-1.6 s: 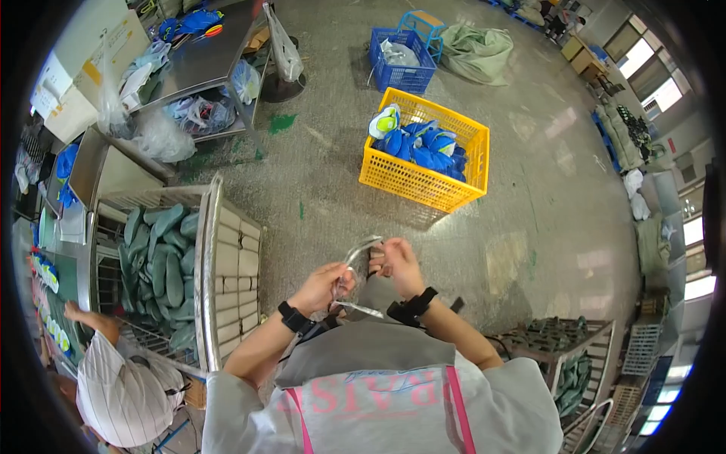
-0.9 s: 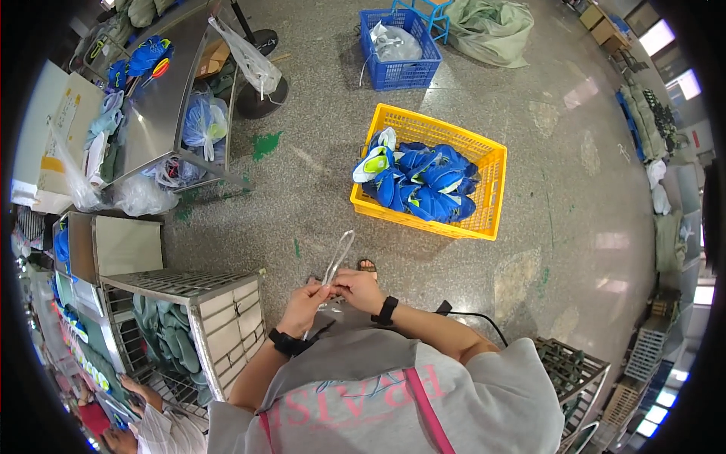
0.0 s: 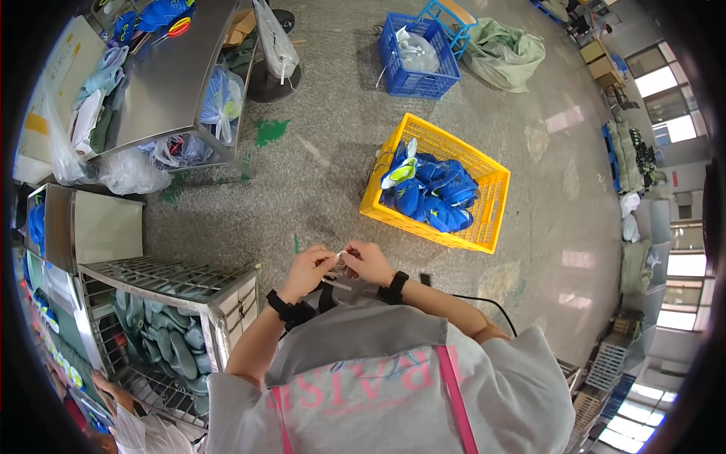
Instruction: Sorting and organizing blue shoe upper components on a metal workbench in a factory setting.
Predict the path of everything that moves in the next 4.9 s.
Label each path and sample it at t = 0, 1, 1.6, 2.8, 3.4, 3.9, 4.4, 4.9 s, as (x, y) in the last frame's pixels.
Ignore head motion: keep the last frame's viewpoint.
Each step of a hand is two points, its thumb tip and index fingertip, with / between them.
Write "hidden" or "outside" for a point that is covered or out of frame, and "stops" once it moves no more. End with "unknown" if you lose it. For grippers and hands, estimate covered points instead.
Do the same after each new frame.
white fabric strip: (338, 263) (293, 255) (300, 198) hidden hidden (162, 147) (118, 148) (110, 155)
stack of blue shoe uppers: (429, 188) (430, 187) (453, 117) (175, 55) (153, 45) (146, 50) (159, 48) (162, 53)
stack of blue shoe uppers: hidden (442, 193) (435, 121) (142, 129) (154, 104) (144, 103) (142, 103) (141, 112)
left hand: (336, 263)/(336, 258) (290, 230)/(287, 238) (285, 195)/(277, 202) (176, 127)/(163, 149) (181, 118)/(166, 127) (166, 107)/(159, 99) (132, 104)/(129, 102) (113, 122)/(107, 130)
right hand: (344, 258)/(345, 259) (391, 177)/(395, 180) (476, 75)/(480, 69) (213, 12)/(213, 14) (186, 7)/(177, 8) (189, 62)/(157, 67) (153, 75)/(154, 78) (143, 74)/(125, 83)

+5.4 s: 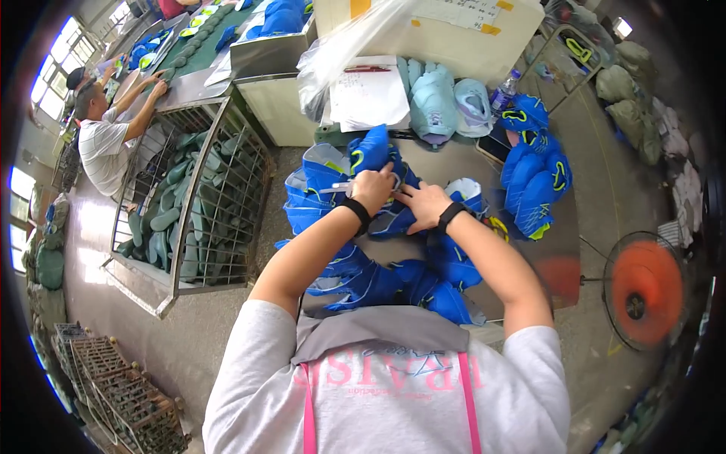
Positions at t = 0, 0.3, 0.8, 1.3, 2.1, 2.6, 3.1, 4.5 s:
white fabric strip: (338, 188) (278, 197) (366, 196) (346, 199) (378, 179) (357, 190) (361, 186) (387, 198)
stack of blue shoe uppers: (448, 233) (459, 217) (473, 219) (481, 220) (486, 230) (462, 234) (472, 237) (440, 221)
stack of blue shoe uppers: (318, 221) (327, 233) (325, 210) (323, 209) (340, 200) (319, 211) (321, 205) (319, 212)
red and yellow scissors: (497, 227) hidden hidden hidden hidden (504, 267) (530, 270) (457, 173)
white binding string: hidden hidden hidden (400, 196) (407, 183) (412, 174) (413, 183) (400, 148)
left hand: (387, 186)/(391, 178) (343, 189)/(338, 178) (414, 199)/(417, 187) (390, 194)/(386, 195) (421, 188)/(415, 190) (406, 184)/(404, 184) (408, 191)/(409, 188) (401, 156)/(394, 151)
right hand: (411, 230)/(398, 193) (422, 220)/(419, 191) (431, 222)/(433, 197) (439, 217)/(438, 207) (510, 241)/(514, 233) (504, 267)/(513, 246) (524, 282)/(527, 261) (454, 174)/(458, 174)

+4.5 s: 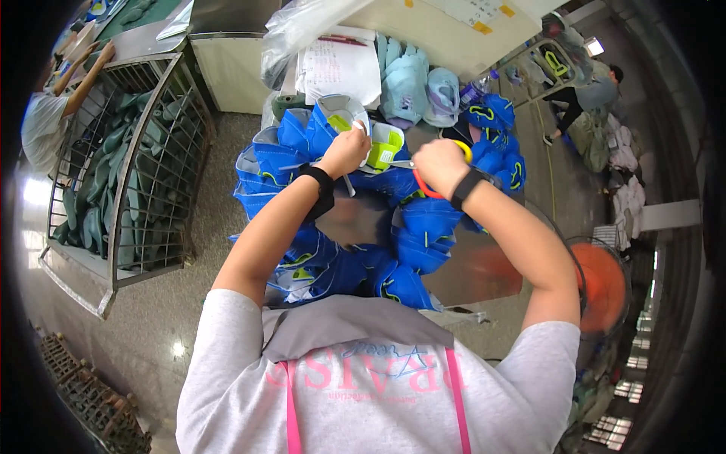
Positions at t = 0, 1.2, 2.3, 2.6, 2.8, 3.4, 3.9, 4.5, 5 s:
white fabric strip: (347, 182) (338, 109) (270, 150) (285, 171) (297, 188) (336, 241) (333, 236) hidden hidden
stack of blue shoe uppers: (425, 221) (472, 206) (429, 235) (429, 235) (429, 235) (434, 241) (446, 236) (458, 235) (443, 231)
stack of blue shoe uppers: (272, 193) (284, 206) (287, 231) (288, 220) (280, 228) (292, 184) stops
red and yellow scissors: (429, 166) (477, 192) (429, 158) stops
white binding string: (361, 127) (355, 107) (358, 118) (385, 134) (374, 215) (425, 219) (450, 211) stops
left hand: (368, 139)/(360, 132) (343, 120)/(345, 116) (340, 156)/(345, 131) (333, 151)/(333, 144) (337, 146)/(339, 135) (386, 264)/(392, 257) (361, 288)/(358, 273) (411, 159)/(401, 140) (408, 194)/(394, 175)
right hand: (426, 166)/(428, 166) (477, 191)/(471, 182) (363, 108)/(354, 126) (385, 140)/(372, 159) (369, 238)/(359, 202) (361, 294)/(365, 268) (423, 311)/(411, 301) (432, 313)/(461, 297) (448, 282)/(433, 258)

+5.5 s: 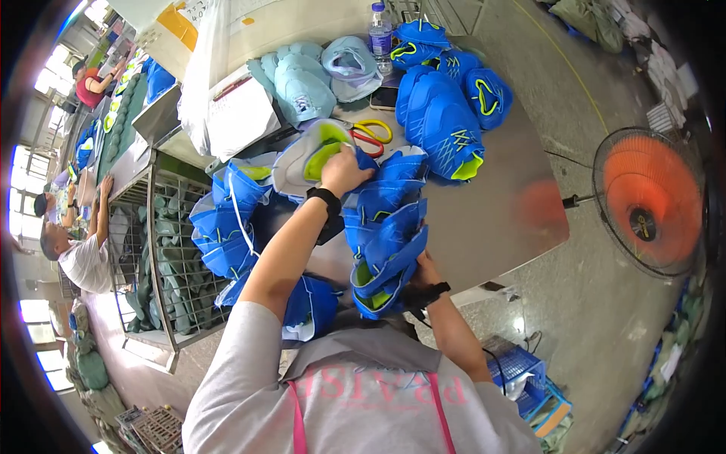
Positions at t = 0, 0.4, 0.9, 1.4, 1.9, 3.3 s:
stack of blue shoe uppers: (386, 216) (391, 177) (96, 311) (104, 325) (88, 236) (99, 99)
left hand: (371, 172)/(344, 151) (353, 105)/(330, 98) (81, 268)/(73, 248) (112, 325)/(101, 315) (104, 233)/(99, 224) (104, 110)/(98, 110)
right hand: (418, 253)/(417, 225) (419, 259)/(470, 162) (158, 339)/(99, 256) (171, 328)/(163, 315) (130, 273)/(131, 224) (117, 105)/(124, 78)

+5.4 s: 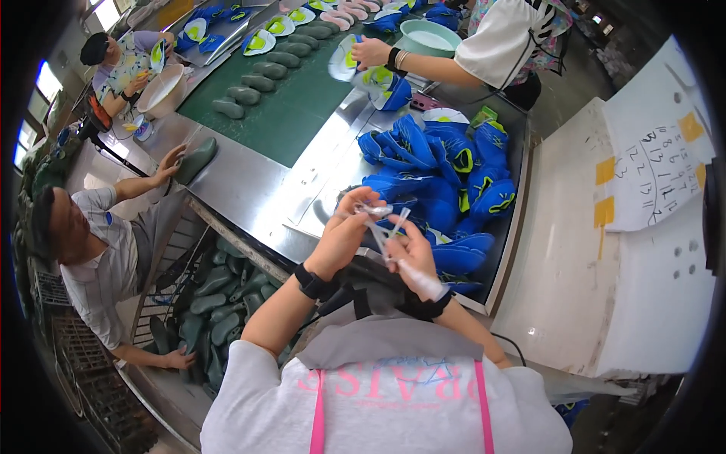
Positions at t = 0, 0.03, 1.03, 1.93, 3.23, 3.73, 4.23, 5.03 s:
white fabric strip: (381, 227) (384, 229) (413, 237) hidden hidden (393, 269) (394, 271) (383, 266)
left hand: (362, 213)/(367, 187) (362, 215)/(369, 190) (397, 260)/(399, 253) (397, 269)/(401, 262) (403, 283)/(402, 286) (384, 266)/(387, 283) (395, 283)/(401, 278) (383, 272)/(388, 261)
right hand: (390, 242)/(394, 220) (395, 239)/(393, 225) (428, 250)/(423, 247) (389, 280)/(388, 259) (407, 277)/(406, 272) (396, 285)/(397, 273) (398, 281)/(402, 277) (386, 274)/(390, 272)

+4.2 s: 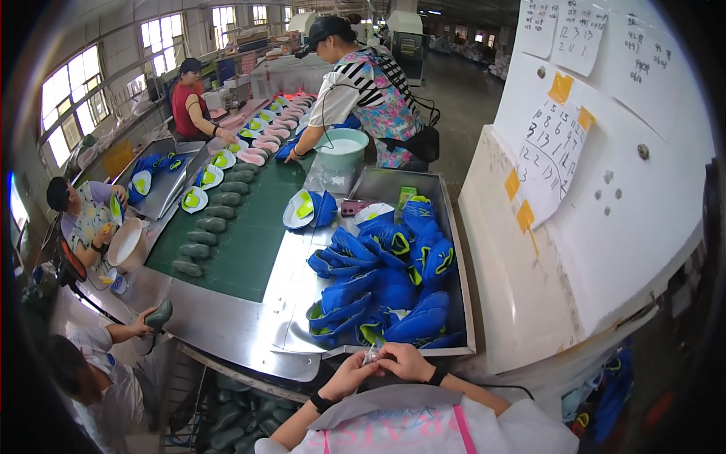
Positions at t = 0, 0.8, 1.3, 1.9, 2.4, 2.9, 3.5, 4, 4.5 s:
white fabric strip: (372, 355) (361, 354) (360, 356) (361, 355) (371, 351) (367, 350) (374, 344) (377, 340) (373, 334)
left hand: (377, 364)/(382, 359) (362, 359)/(363, 349) (365, 357)/(366, 353) (367, 357)/(369, 356) (370, 352)/(379, 347) (366, 352)/(376, 349) (368, 347)/(372, 341) (367, 331)/(363, 330) (357, 325)/(355, 316)
right hand: (379, 362)/(382, 357) (365, 359)/(368, 357) (371, 353)/(371, 351) (375, 351)/(373, 346) (380, 344)/(376, 340) (373, 345)/(374, 340) (382, 342)/(385, 351) (385, 344)/(387, 351) (391, 356)/(397, 360)

